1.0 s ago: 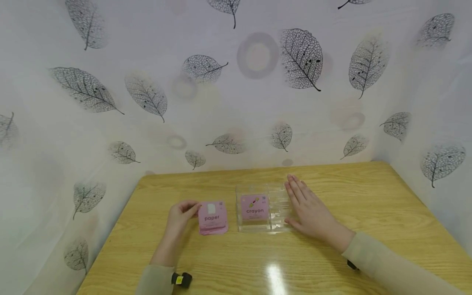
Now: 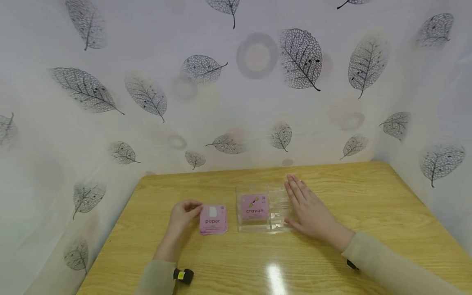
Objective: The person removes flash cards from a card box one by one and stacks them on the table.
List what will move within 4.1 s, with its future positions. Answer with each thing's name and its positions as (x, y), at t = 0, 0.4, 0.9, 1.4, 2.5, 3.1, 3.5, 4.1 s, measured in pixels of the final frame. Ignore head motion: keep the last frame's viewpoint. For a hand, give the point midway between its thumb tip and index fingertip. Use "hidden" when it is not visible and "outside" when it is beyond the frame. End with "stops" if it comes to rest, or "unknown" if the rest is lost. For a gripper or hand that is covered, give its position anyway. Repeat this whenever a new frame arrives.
left hand: (200, 207) (200, 207) (200, 206) (201, 204) (209, 202) (220, 199) (224, 199) (229, 200)

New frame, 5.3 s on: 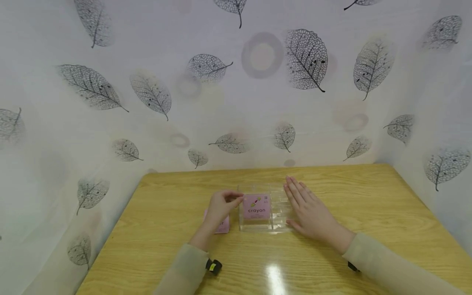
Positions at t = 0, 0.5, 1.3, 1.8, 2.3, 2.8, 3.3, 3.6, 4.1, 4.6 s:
pink "crayon" flash card: (257, 207) (257, 207) (256, 206) (255, 206) (254, 205) (253, 203) (251, 200) (249, 200) (246, 200) (242, 201)
left hand: (243, 198) (244, 198) (243, 197) (243, 197) (240, 195) (239, 192) (237, 190) (236, 191) (233, 191) (229, 193)

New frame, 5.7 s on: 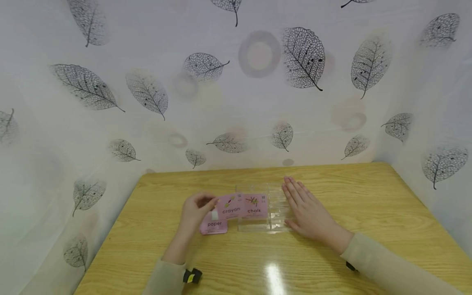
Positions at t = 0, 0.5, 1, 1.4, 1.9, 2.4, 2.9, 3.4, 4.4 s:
pink "crayon" flash card: (230, 207) (226, 210) (223, 212) (218, 215) (214, 218) stops
left hand: (216, 201) (213, 203) (207, 205) (204, 207) (200, 209) stops

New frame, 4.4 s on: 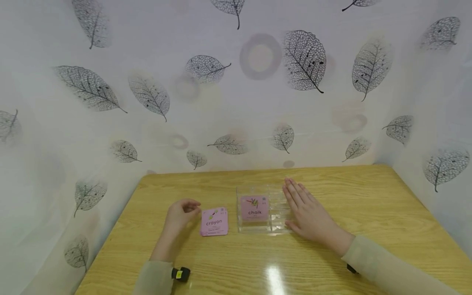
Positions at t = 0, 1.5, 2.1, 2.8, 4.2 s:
left hand: (198, 209) (205, 208) (212, 207) (220, 204) (232, 197)

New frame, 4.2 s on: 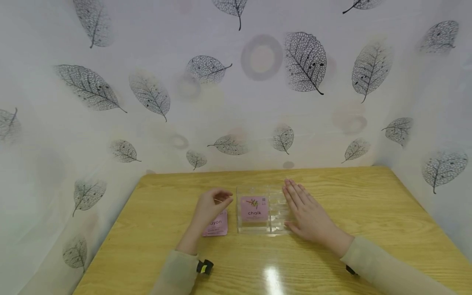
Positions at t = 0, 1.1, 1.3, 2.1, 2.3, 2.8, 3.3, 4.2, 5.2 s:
left hand: (231, 198) (235, 196) (235, 196) (240, 199) (241, 200) (243, 201) (242, 200) (240, 197) (239, 195)

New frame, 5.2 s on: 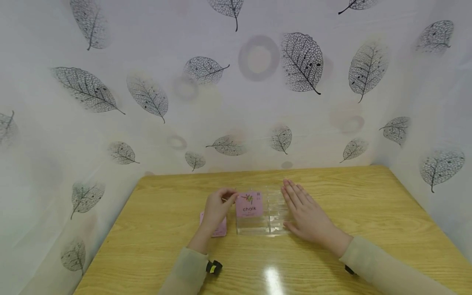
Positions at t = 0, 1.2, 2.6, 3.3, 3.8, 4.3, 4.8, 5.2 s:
pink "chalk" flash card: (249, 205) (247, 201) (234, 201) (224, 204) (219, 209) (217, 212) (214, 216) (213, 218)
left hand: (237, 195) (233, 192) (220, 191) (210, 195) (207, 199) (204, 203) (202, 206) (201, 208)

